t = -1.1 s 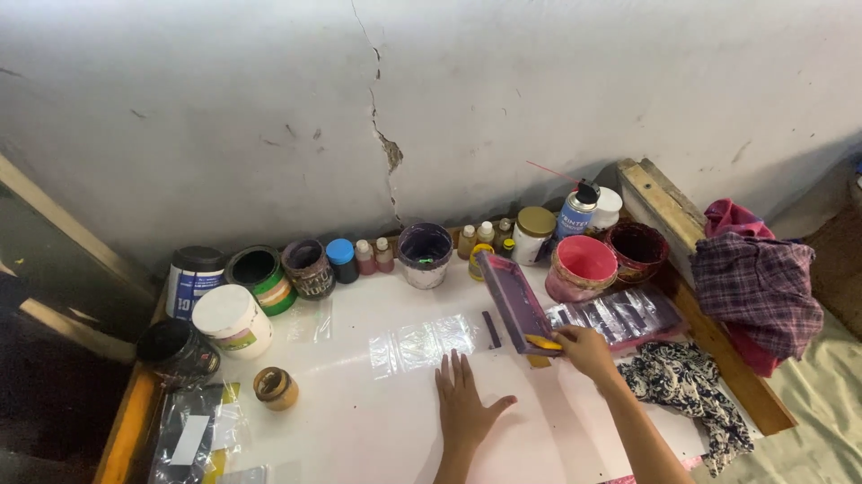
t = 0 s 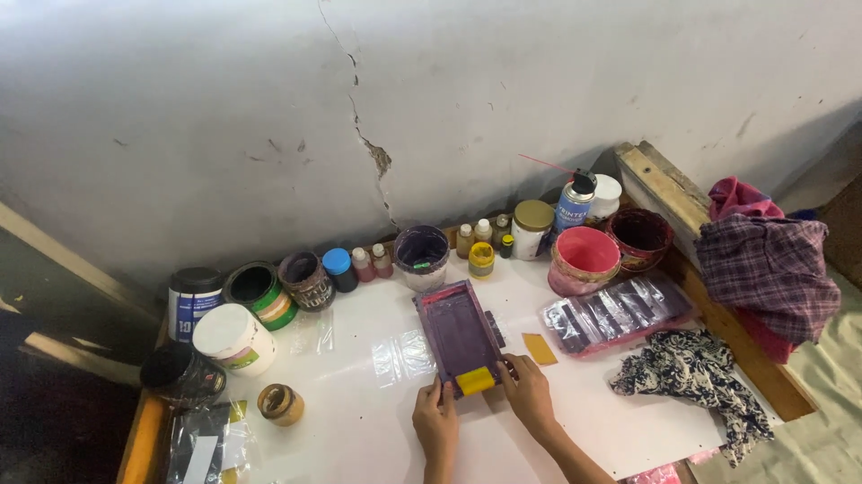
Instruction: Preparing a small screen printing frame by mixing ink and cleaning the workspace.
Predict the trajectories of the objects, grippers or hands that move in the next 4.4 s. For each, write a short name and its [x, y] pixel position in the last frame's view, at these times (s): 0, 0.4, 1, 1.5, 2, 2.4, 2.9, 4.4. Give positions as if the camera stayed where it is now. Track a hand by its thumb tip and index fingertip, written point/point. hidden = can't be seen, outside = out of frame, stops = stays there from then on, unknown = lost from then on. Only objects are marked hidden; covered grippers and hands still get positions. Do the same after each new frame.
left hand: [448, 385]/[439, 376] [448, 384]/[440, 375] [453, 378]/[444, 366] [448, 382]/[440, 373] [450, 384]/[440, 374] [453, 383]/[443, 374] [449, 384]/[439, 369] [478, 390]/[435, 346]
right hand: [500, 366]/[503, 355] [512, 375]/[511, 351] [517, 377]/[517, 352] [514, 378]/[513, 354] [516, 378]/[514, 358] [517, 378]/[516, 356] [520, 377]/[518, 356] [480, 389]/[477, 373]

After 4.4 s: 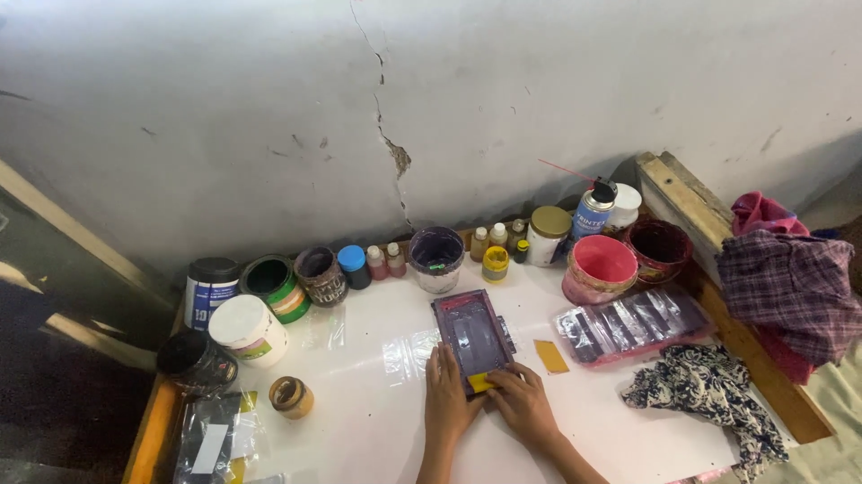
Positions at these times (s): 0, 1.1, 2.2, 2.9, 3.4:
yellow squeegee: [482, 382] [478, 370] [475, 345] [482, 368] [478, 324]
right hand: [490, 392]/[488, 376] [482, 373]/[484, 375] [484, 351]/[474, 343] [483, 373]/[487, 375] [477, 325]/[474, 322]

